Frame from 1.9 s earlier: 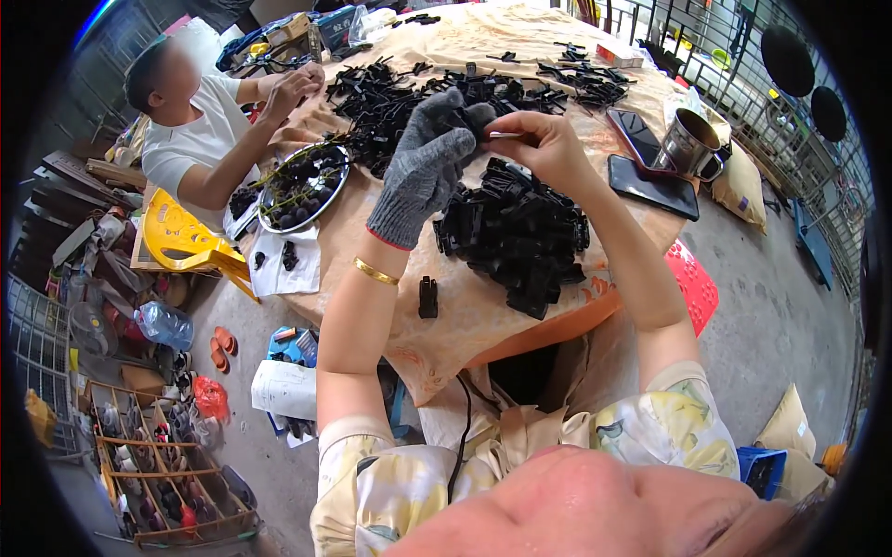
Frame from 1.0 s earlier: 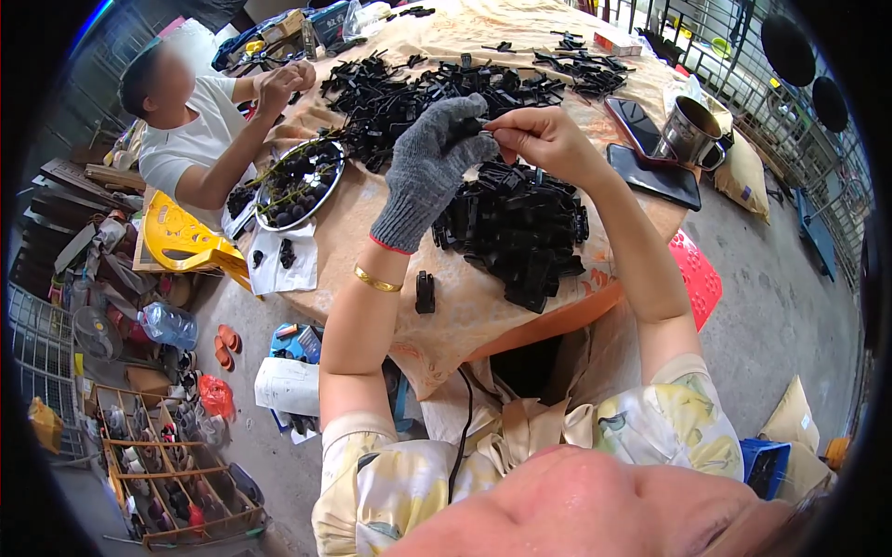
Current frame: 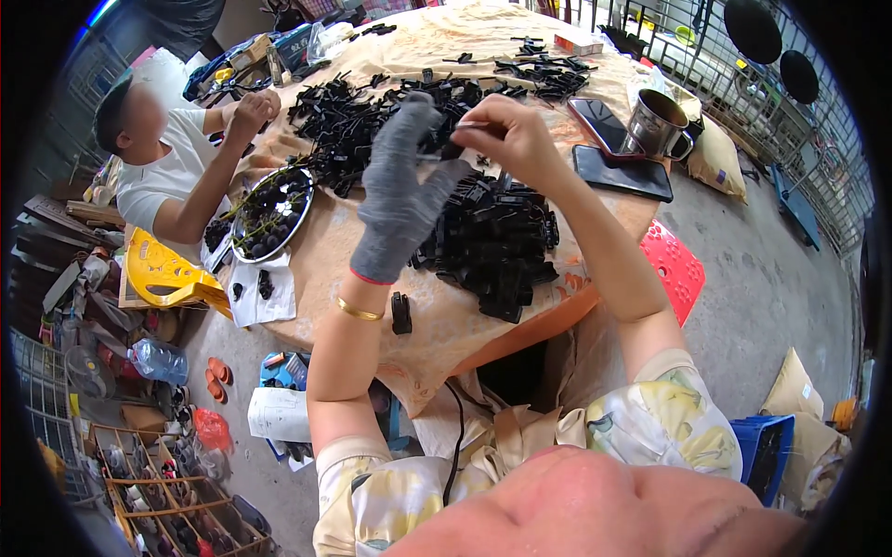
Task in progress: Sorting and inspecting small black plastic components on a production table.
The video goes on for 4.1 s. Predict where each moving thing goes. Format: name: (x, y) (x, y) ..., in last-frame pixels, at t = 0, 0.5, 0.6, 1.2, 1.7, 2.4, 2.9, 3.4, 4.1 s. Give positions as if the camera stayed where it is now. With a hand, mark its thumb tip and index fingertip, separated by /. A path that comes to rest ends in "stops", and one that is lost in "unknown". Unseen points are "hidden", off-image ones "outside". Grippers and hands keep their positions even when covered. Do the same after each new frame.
small metal blade: (471, 125) (472, 137) (460, 133) (453, 147) (516, 111) (488, 124) (458, 138) (443, 141) (467, 128)
left hand: (459, 162)/(428, 107) (453, 165)/(462, 159) (451, 161)/(457, 156) (450, 156)/(444, 138) (489, 201)/(491, 178) (404, 133)/(440, 129) (428, 148)/(428, 120) (441, 149)/(433, 127) (412, 133)/(411, 107)
right hand: (460, 137)/(467, 129) (469, 144)/(460, 139) (466, 140)/(459, 138) (457, 147)/(459, 157) (522, 110)/(525, 105) (461, 140)/(466, 136) (463, 141)/(463, 131) (454, 140)/(452, 147) (457, 142)/(459, 139)

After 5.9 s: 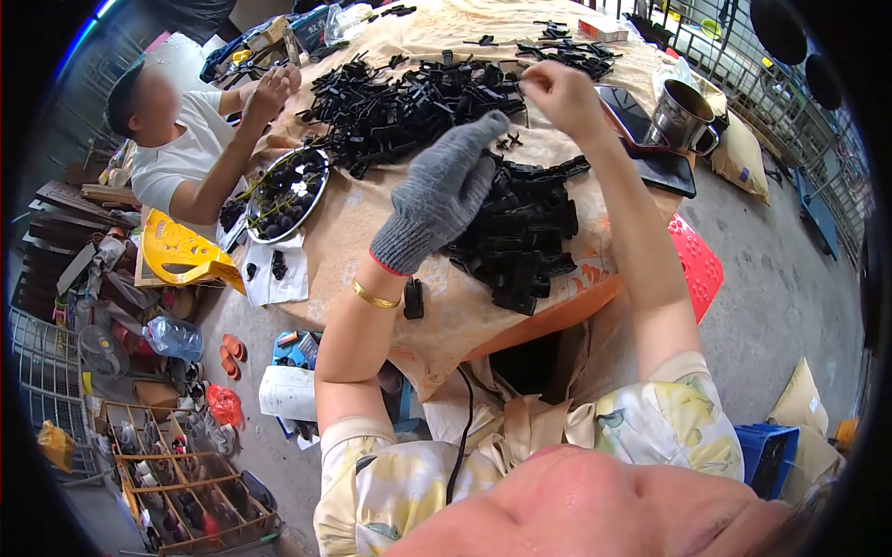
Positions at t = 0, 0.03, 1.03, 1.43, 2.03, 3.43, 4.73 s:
small metal blade: (520, 81) (522, 87) (464, 106) (453, 126) (471, 122) (464, 134) hidden
black plastic clip: hidden hidden (436, 114) (435, 128) (454, 126) (454, 133) hidden
left hand: (483, 155)/(492, 131) (487, 161)/(498, 136) (459, 136)/(437, 96) (456, 141)/(443, 114) (476, 151)/(449, 94) (469, 140)/(458, 120) (437, 133)/(431, 88)
right hand: (523, 80)/(521, 74) (523, 88)/(520, 80) (470, 108)/(457, 118) (455, 126)/(449, 135) (467, 131)/(465, 119) (468, 127)/(473, 141) (455, 155)/(449, 141)

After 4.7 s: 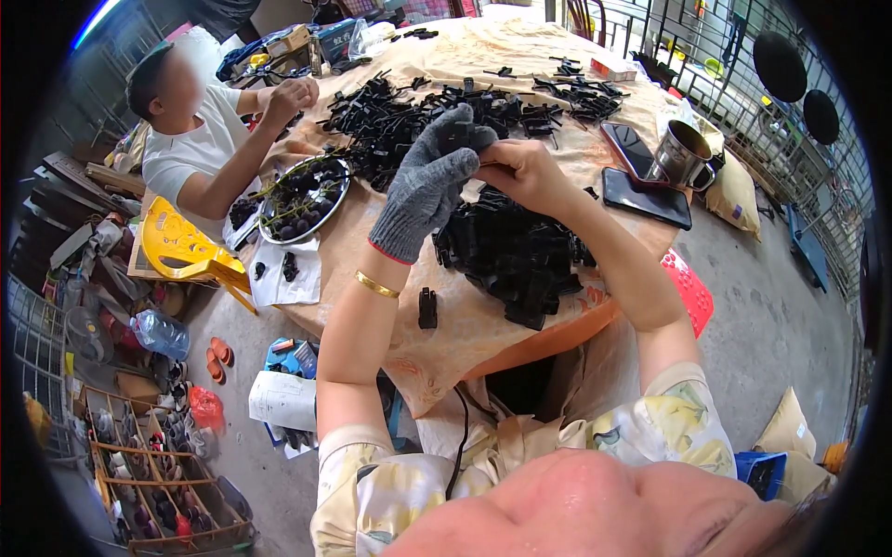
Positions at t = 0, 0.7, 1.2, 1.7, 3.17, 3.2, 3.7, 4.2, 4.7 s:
small metal blade: hidden (482, 151) (491, 150) (486, 142) (488, 157) (488, 157) (539, 112) (541, 127) (492, 142)
left hand: (470, 154)/(466, 112) (489, 164)/(476, 136) (492, 159)/(485, 139) (481, 148)/(472, 123) (491, 165)/(484, 138) (491, 165)/(484, 140) (526, 204)/(525, 150) (503, 174)/(481, 131) (499, 172)/(473, 116)
right hand: (480, 176)/(476, 163) (490, 147)/(487, 154) (494, 148)/(494, 158) (491, 147)/(490, 154) (491, 153)/(487, 165) (491, 153)/(486, 165) (546, 119)/(545, 113) (540, 134)/(545, 127) (481, 152)/(481, 157)

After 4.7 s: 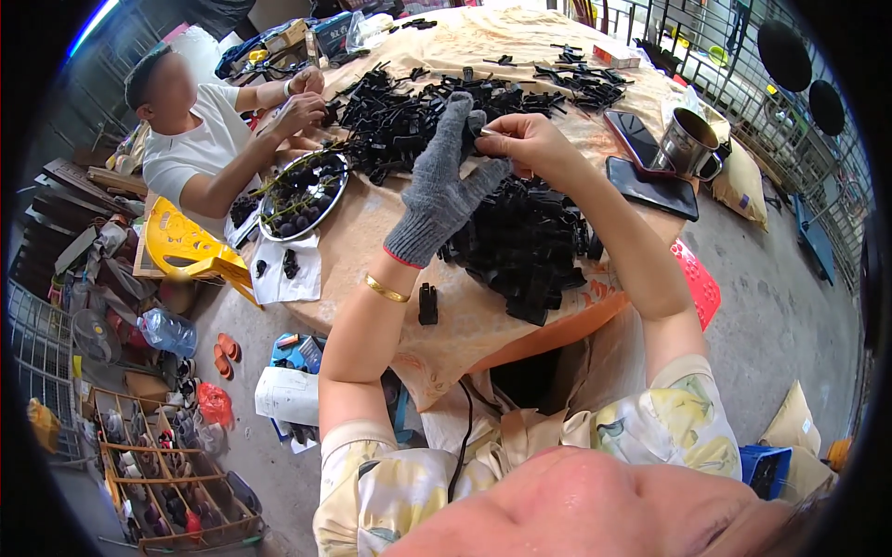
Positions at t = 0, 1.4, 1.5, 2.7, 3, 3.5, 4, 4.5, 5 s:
small metal blade: (489, 132) (478, 140) (477, 141) (481, 151) (496, 129) (501, 135) (486, 139) (481, 145) hidden
black plastic clip: (474, 131) (464, 139) (461, 138) (475, 148) (477, 135) (483, 151) (467, 139) (465, 144) hidden
left hand: (496, 163)/(468, 106) (484, 149)/(466, 118) (484, 151)/(460, 115) (483, 155)/(479, 134) (443, 125)/(447, 97) (504, 163)/(497, 122) (486, 153)/(481, 121) (486, 154)/(480, 128) (492, 153)/(485, 123)
right hand: (477, 143)/(478, 148) (483, 136)/(485, 150) (482, 138)/(484, 148) (484, 137)/(489, 157) (489, 142)/(489, 132) (486, 144)/(490, 141) (493, 128)/(485, 134) (487, 139)/(482, 155) (513, 111)/(506, 116)

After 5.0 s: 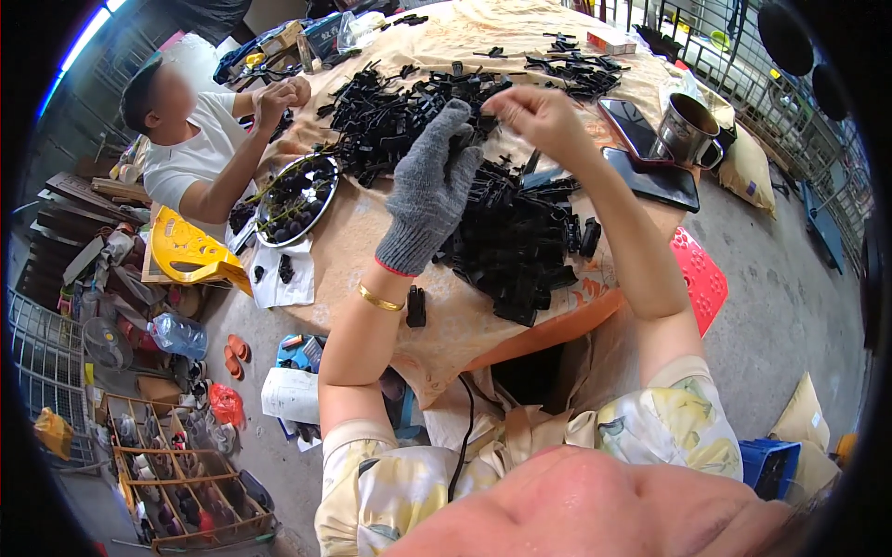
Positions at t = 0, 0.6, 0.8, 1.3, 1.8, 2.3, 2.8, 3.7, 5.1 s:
small metal blade: hidden hidden hidden (477, 134) (465, 137) (467, 144) (485, 130) (472, 134) (531, 104)
black plastic clip: hidden (525, 108) (507, 93) (461, 137) (445, 136) (452, 149) (464, 137) (458, 132) hidden
left hand: (479, 150)/(470, 119) (478, 150)/(475, 116) (432, 124)/(438, 107) (450, 153)/(464, 127) (469, 148)/(452, 119) (472, 157)/(462, 137) (481, 155)/(454, 101) (474, 148)/(463, 130) (487, 167)/(481, 158)
right hand: (502, 105)/(497, 110) (530, 116)/(535, 106) (510, 109)/(511, 87) (478, 146)/(461, 119) (472, 138)/(463, 144) (468, 142)/(465, 154) (470, 145)/(474, 130) (482, 130)/(481, 139) (540, 105)/(537, 102)

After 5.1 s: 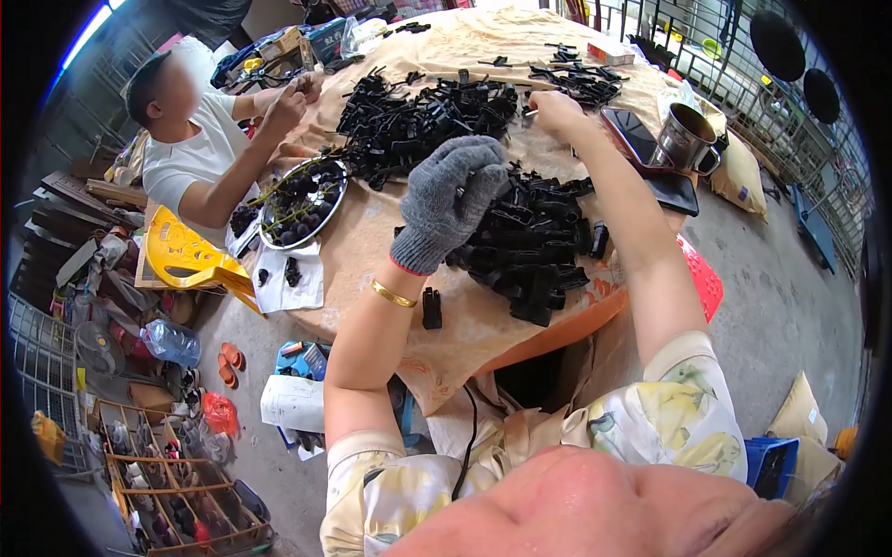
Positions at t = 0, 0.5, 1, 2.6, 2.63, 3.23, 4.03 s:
small metal blade: (531, 113) (523, 118) (508, 128) (516, 116) (526, 111) (501, 127) (486, 146)
black plastic clip: hidden (477, 148) (455, 139) (499, 133) (506, 128) (486, 146) (477, 150)
left hand: (503, 170)/(497, 162) (452, 132)/(461, 116) (471, 153)/(466, 120) (500, 163)/(464, 100) (500, 159)/(458, 97) (499, 164)/(497, 155) (485, 154)/(477, 136)
right hand: (540, 114)/(537, 110) (502, 138)/(496, 130) (501, 140)/(491, 126) (504, 132)/(505, 125) (512, 125)/(513, 120) (496, 136)/(486, 134) (486, 143)/(490, 160)

